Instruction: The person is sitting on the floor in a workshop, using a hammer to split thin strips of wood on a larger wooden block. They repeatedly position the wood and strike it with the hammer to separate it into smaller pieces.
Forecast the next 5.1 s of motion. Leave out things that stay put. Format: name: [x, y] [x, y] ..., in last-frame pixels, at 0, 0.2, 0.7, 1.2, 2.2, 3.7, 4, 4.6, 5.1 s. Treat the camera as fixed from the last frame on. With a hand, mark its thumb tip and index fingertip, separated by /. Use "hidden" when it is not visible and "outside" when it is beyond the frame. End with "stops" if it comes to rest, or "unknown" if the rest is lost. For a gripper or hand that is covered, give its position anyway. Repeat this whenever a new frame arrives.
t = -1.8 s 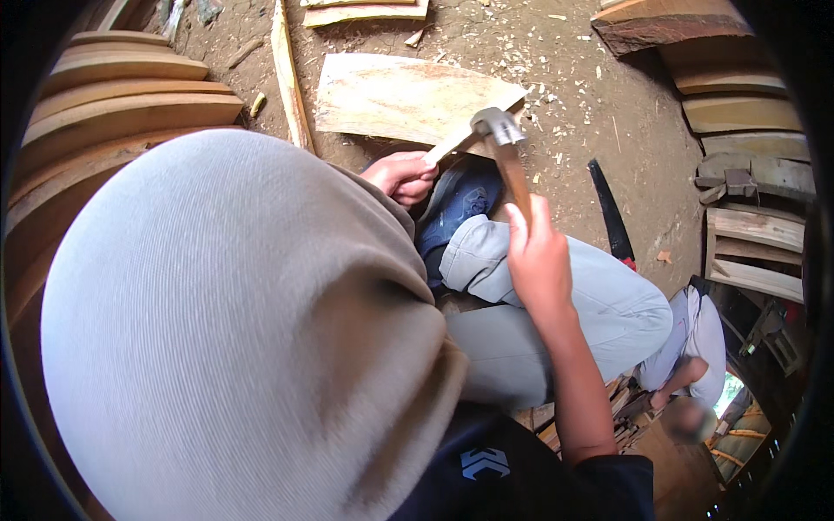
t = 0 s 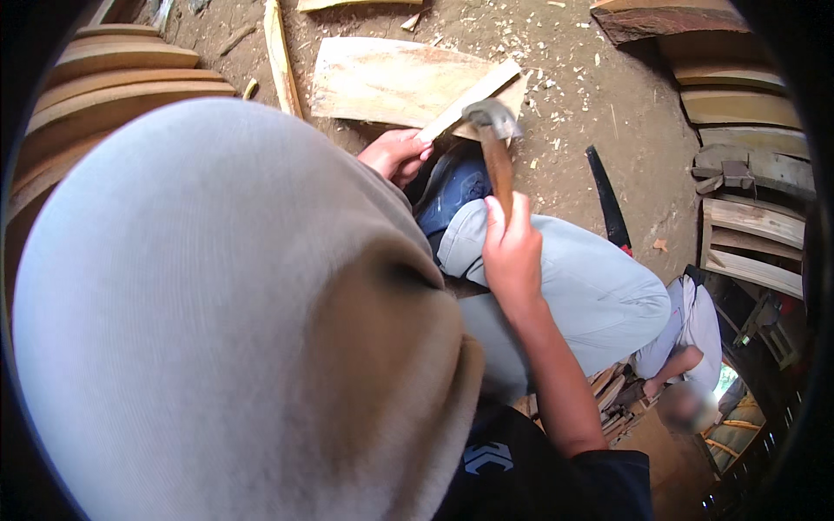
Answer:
claw hammer with wooden handle: [498, 162] [501, 162] [522, 123] [506, 134] stops
thin pale wooden strip: [459, 111] [457, 109] [445, 87] [469, 109] [471, 172] [472, 163] [473, 159] [475, 155] [483, 153]
left hand: [431, 139]/[423, 154] [431, 138]/[422, 154] [402, 114]/[394, 149] [424, 120]/[403, 155] [448, 170]/[418, 189] [452, 160]/[425, 180] [452, 162]/[425, 183] [444, 153]/[420, 173] [440, 157]/[411, 178]
right hand: [491, 201]/[506, 195] [494, 201]/[506, 198] [512, 159]/[533, 144] [484, 117]/[482, 96] [492, 178]/[493, 168] [498, 161]/[504, 154] [499, 173]/[503, 145] [502, 155]/[500, 147] [655, 98]/[654, 81]

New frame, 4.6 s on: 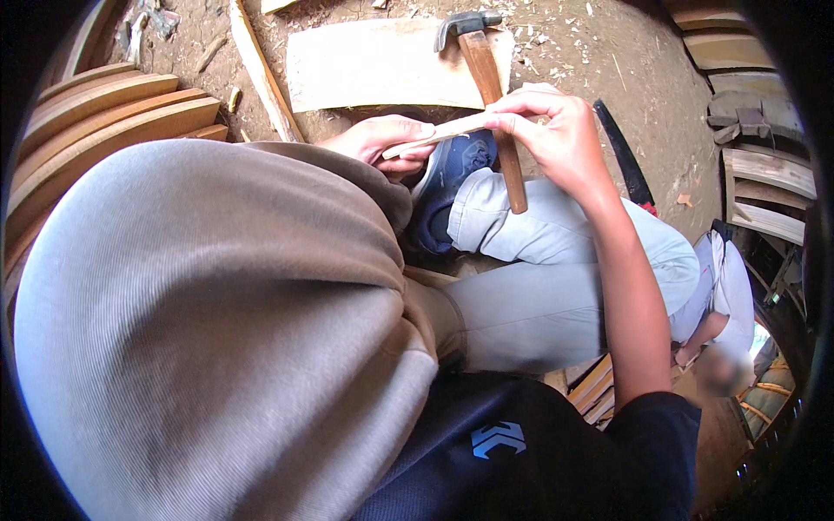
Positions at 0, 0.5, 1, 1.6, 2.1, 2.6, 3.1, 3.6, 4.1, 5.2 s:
claw hammer with wooden handle: [494, 99] [494, 99] [494, 99] [494, 99] [494, 99] [494, 99] [494, 99] [494, 99] [494, 99] [566, 97]
thin pale wooden strip: [467, 125] [476, 121] [471, 131] [468, 125] [471, 105] [461, 118] [457, 83] [450, 97] [457, 74] [433, 95]
left hand: [433, 127]/[411, 152] [430, 132]/[403, 159] [437, 137]/[407, 161] [432, 132]/[404, 157] [424, 118]/[393, 149] [417, 100]/[404, 152] [422, 77]/[424, 65] [395, 53]/[399, 51] [434, 72]/[430, 50] [416, 111]/[410, 134]
right hand: [496, 121]/[493, 112] [653, 39]/[649, 21] [523, 135]/[520, 114] [537, 114]/[527, 84] [483, 147]/[474, 136] [488, 130]/[478, 101] [483, 117]/[478, 94] [460, 118]/[457, 95] [466, 71]/[464, 66] [559, 136]/[550, 132]

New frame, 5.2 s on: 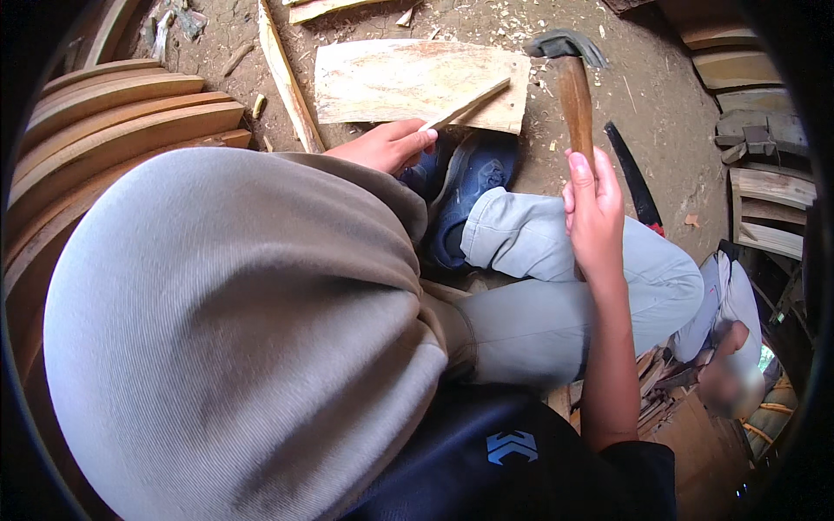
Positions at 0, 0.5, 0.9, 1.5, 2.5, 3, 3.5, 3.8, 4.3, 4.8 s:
claw hammer with wooden handle: [579, 120] [574, 100] [546, 100] [510, 114] [545, 99] [528, 121] [551, 119] [545, 113] [532, 119] [563, 111]
thin pale wooden strip: [453, 115] [435, 82] [430, 85] [432, 89] [427, 86] [436, 117] [438, 118] [439, 118] [439, 105] [432, 110]
left hand: [437, 129]/[430, 151] [408, 99]/[396, 119] [405, 101]/[395, 124] [408, 102]/[398, 122] [400, 107]/[389, 124] [407, 133]/[399, 165] [409, 135]/[408, 159] [409, 133]/[403, 158] [403, 137]/[400, 163] [403, 137]/[401, 162]
right hand: [571, 157]/[563, 154] [561, 149]/[567, 135] [537, 147]/[549, 133] [519, 150]/[531, 144] [537, 143]/[548, 133] [535, 166]/[548, 152] [536, 168]/[551, 154] [544, 161]/[555, 151] [538, 163]/[546, 153] [533, 155]/[547, 148]

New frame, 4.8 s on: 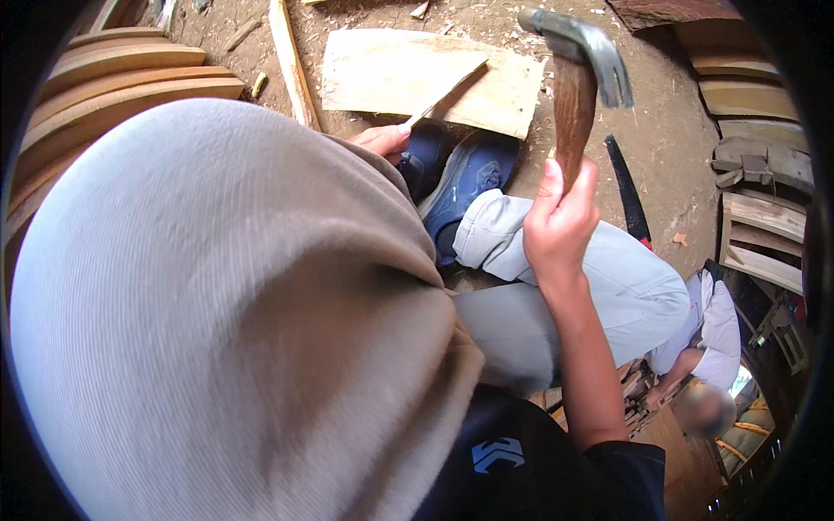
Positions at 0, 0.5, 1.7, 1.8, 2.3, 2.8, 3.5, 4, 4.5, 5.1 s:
claw hammer with wooden handle: [573, 120] [534, 120] [512, 130] [519, 124] [521, 123] [537, 110] [537, 134] [546, 138] [484, 149] [519, 140]
left hand: [404, 129]/[399, 154] [401, 131]/[397, 154] [411, 133]/[404, 148] [407, 132]/[405, 146] [409, 118]/[410, 146] [410, 123]/[401, 150] [409, 117]/[412, 136] [409, 122]/[398, 127] [399, 125]/[388, 133] [403, 125]/[393, 129]
right hand: [536, 161]/[551, 155] [536, 160]/[544, 160] [515, 169]/[530, 165] [518, 163]/[534, 162] [511, 163]/[528, 156] [531, 154]/[548, 154] [540, 175]/[545, 168] [527, 182]/[541, 166] [485, 186]/[503, 173] [500, 182]/[518, 172]

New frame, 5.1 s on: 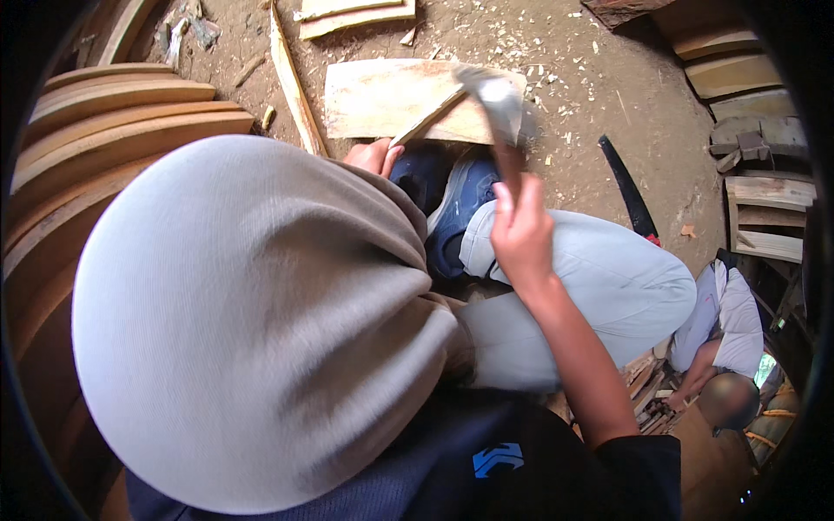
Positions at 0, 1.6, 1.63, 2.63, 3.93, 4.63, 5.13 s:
claw hammer with wooden handle: [506, 148] [484, 155] [476, 150] [512, 146] [508, 142] [481, 155] [506, 152]
thin pale wooden strip: [426, 119] [430, 126] [417, 123] [430, 125] [426, 128] [429, 127] [435, 133]
left hand: [400, 147]/[392, 151] [391, 146]/[382, 151] [389, 146]/[380, 151] [402, 161]/[405, 179] [420, 166]/[400, 174] [417, 170]/[406, 180] [421, 184]/[421, 177]

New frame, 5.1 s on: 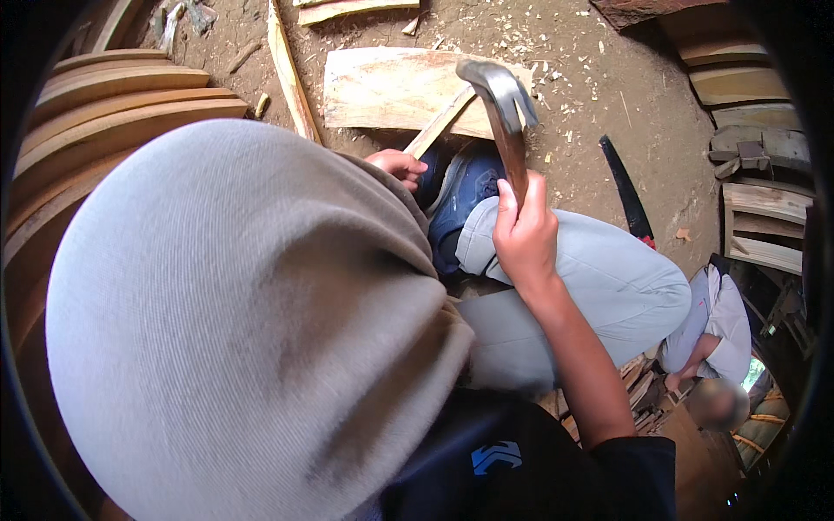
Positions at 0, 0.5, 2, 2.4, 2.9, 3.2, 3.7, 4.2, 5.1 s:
claw hammer with wooden handle: [511, 151] [495, 147] [534, 134] [506, 147] [488, 153] [487, 154] [488, 155] [499, 140] [521, 113]
left hand: [420, 178]/[420, 171] [417, 178]/[417, 167] [417, 155]/[421, 163] [412, 148]/[413, 163] [414, 141]/[414, 158] [406, 141]/[407, 158] stops
right hand: [500, 185]/[515, 179] [496, 184]/[511, 178] [532, 179]/[542, 173] [509, 188]/[521, 180] [495, 193]/[508, 181] [491, 195]/[505, 186] [488, 194]/[504, 189] [499, 178]/[508, 173] [518, 152]/[532, 155]

